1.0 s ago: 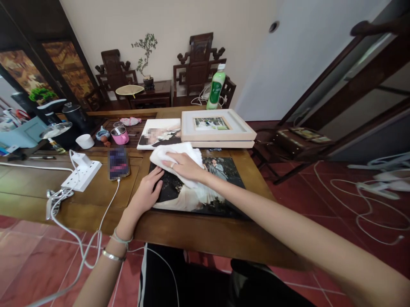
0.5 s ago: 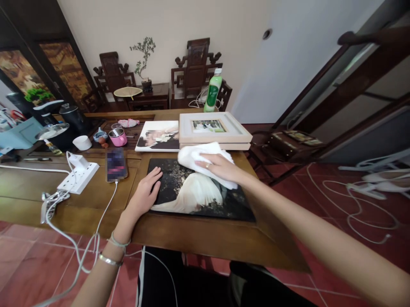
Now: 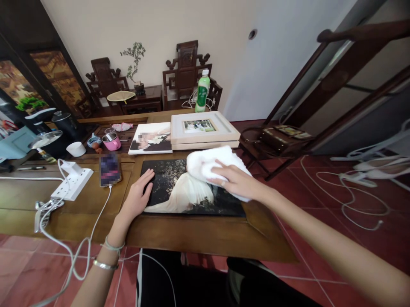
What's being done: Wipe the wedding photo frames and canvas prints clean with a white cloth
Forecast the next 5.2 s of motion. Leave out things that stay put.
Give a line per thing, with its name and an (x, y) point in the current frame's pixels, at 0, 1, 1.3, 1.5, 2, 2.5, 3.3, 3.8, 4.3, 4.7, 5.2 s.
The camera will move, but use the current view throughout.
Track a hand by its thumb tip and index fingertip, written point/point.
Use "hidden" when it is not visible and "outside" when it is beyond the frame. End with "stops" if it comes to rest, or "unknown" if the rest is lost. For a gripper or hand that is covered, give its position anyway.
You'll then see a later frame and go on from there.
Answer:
white cleaning cloth: (218, 171) (210, 159) (217, 178) (224, 216) (214, 196) (206, 178) (193, 163) (197, 191) (192, 190) (184, 160) (191, 214)
right hand: (209, 181)/(212, 185) (201, 160)/(203, 166) (209, 196)/(210, 199) (227, 248)/(223, 253) unknown

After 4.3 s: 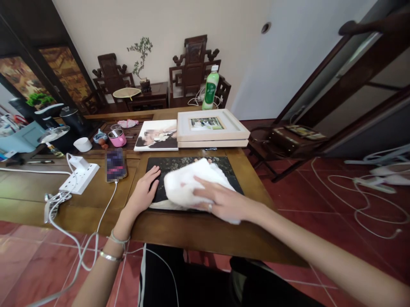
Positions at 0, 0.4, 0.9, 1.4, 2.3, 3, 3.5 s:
white cleaning cloth: (199, 188) (190, 158) (197, 212) (203, 168) (196, 171) (200, 160) (223, 161)
right hand: (196, 204)/(188, 202) (175, 161)/(172, 162) (198, 247)/(187, 246) (190, 177)/(183, 175) (186, 176)/(184, 179) (189, 160)/(191, 165) (214, 166)/(216, 172)

